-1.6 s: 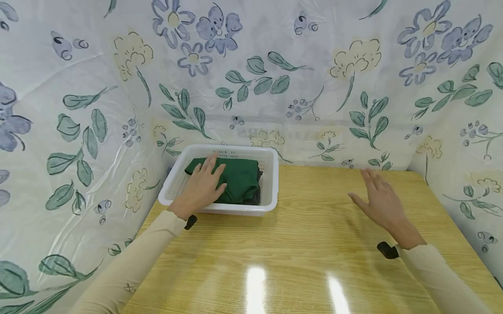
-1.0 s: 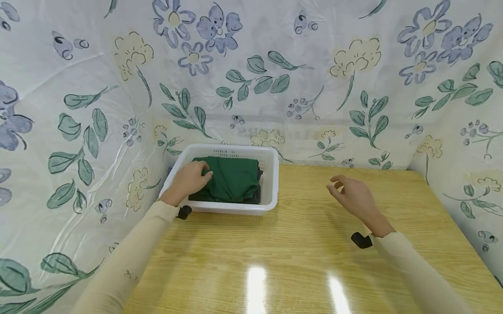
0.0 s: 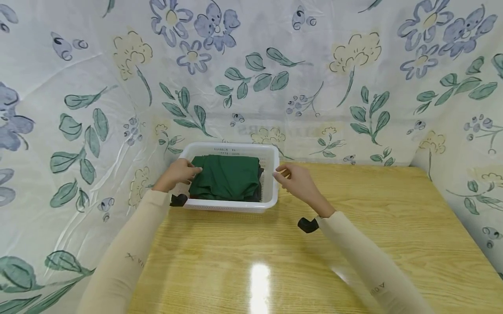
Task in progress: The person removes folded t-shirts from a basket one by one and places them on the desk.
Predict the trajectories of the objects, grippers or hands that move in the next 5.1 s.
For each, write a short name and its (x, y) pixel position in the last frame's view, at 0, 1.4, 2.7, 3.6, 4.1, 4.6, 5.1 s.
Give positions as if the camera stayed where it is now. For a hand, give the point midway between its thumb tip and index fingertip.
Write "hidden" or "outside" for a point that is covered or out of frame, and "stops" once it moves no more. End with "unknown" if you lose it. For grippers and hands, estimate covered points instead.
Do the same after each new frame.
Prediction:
folded green t-shirt: (226, 178) (222, 175) (221, 175) (224, 169) (231, 165) (249, 161) (271, 159)
left hand: (187, 170) (190, 172) (198, 166) (197, 161) (204, 158) (220, 154) (242, 152)
right hand: (262, 173) (232, 169) (227, 168) (232, 163) (240, 158) (258, 155) (280, 155)

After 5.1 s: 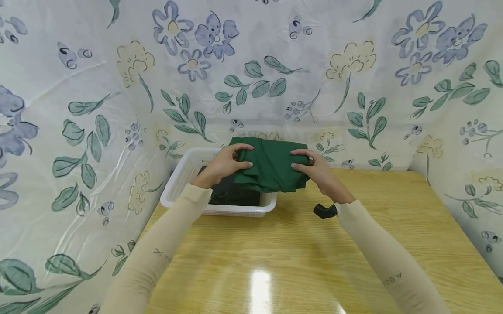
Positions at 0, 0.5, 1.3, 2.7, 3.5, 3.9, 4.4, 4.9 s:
folded green t-shirt: (270, 163) (293, 166) (314, 176) (313, 189) stops
left hand: (241, 156) (264, 159) (287, 168) (282, 186) (283, 176) (284, 165) (263, 161) (243, 163)
right hand: (279, 159) (301, 162) (319, 172) (310, 183) (317, 177) (310, 169) (294, 165) (275, 166)

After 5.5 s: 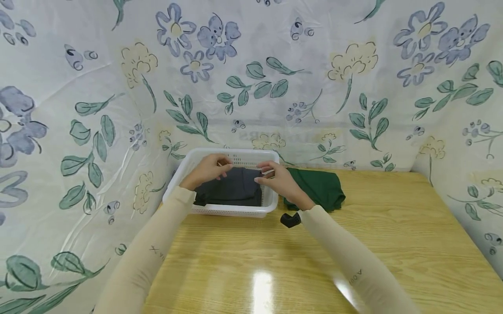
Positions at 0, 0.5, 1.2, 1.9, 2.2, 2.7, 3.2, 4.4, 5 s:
folded dark gray t-shirt: (229, 187) (229, 187) (229, 187) (226, 184) (225, 184) (223, 183) (222, 182) stops
left hand: (221, 165) (206, 165) (198, 172) (198, 177) (199, 177) (201, 178) (198, 173) stops
right hand: (244, 172) (234, 176) (234, 177) (233, 179) (230, 178) (227, 177) stops

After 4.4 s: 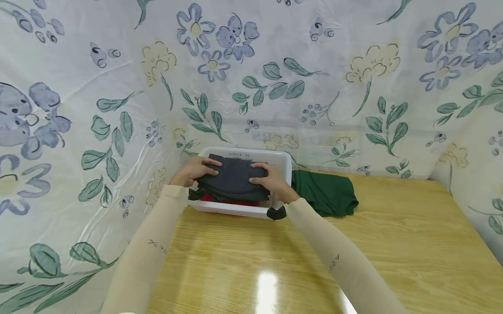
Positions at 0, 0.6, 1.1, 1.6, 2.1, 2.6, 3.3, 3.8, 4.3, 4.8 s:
folded dark gray t-shirt: (233, 178) (235, 181) (236, 176) (246, 170) (258, 168) (274, 167) (301, 167) (321, 167) (339, 171) (363, 179)
left hand: (208, 168) (209, 171) (209, 166) (218, 161) (229, 161) (244, 158) (267, 158) (286, 158) (306, 162) (326, 171)
right hand: (238, 172) (238, 175) (240, 168) (252, 162) (265, 160) (282, 159) (307, 160) (326, 160) (347, 164) (369, 171)

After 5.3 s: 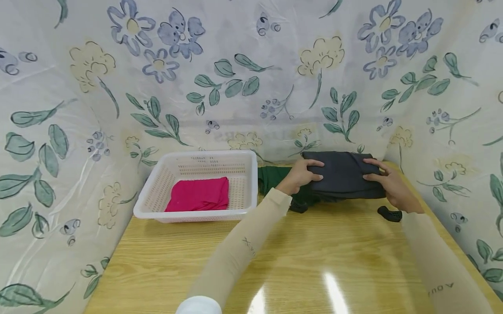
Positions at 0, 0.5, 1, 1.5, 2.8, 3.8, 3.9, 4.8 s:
folded dark gray t-shirt: (343, 175) (355, 180) (357, 181) (355, 186) (354, 190) stops
left hand: (310, 171) (322, 176) (323, 178) (320, 179) (296, 165) (263, 165) (258, 165) (238, 165)
right hand: (349, 166) (360, 171) (361, 173) (355, 178) (330, 165) (287, 162) (282, 163) (249, 167)

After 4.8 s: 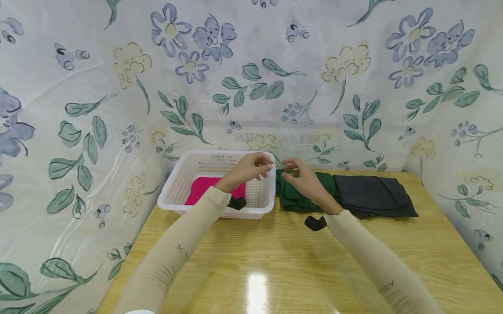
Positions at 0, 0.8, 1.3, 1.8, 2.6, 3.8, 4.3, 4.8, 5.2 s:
folded pink t-shirt: (208, 188) (208, 188) (208, 188) (208, 188) (208, 188) (214, 193) (216, 194) (217, 193) (216, 187)
left hand: (259, 165) (225, 163) (206, 163) (194, 167) (198, 179) (196, 184) (200, 186) (199, 184) (197, 179)
right hand: (269, 167) (238, 175) (226, 182) (223, 185) (221, 187) (219, 186) (216, 186) (217, 184) (217, 178)

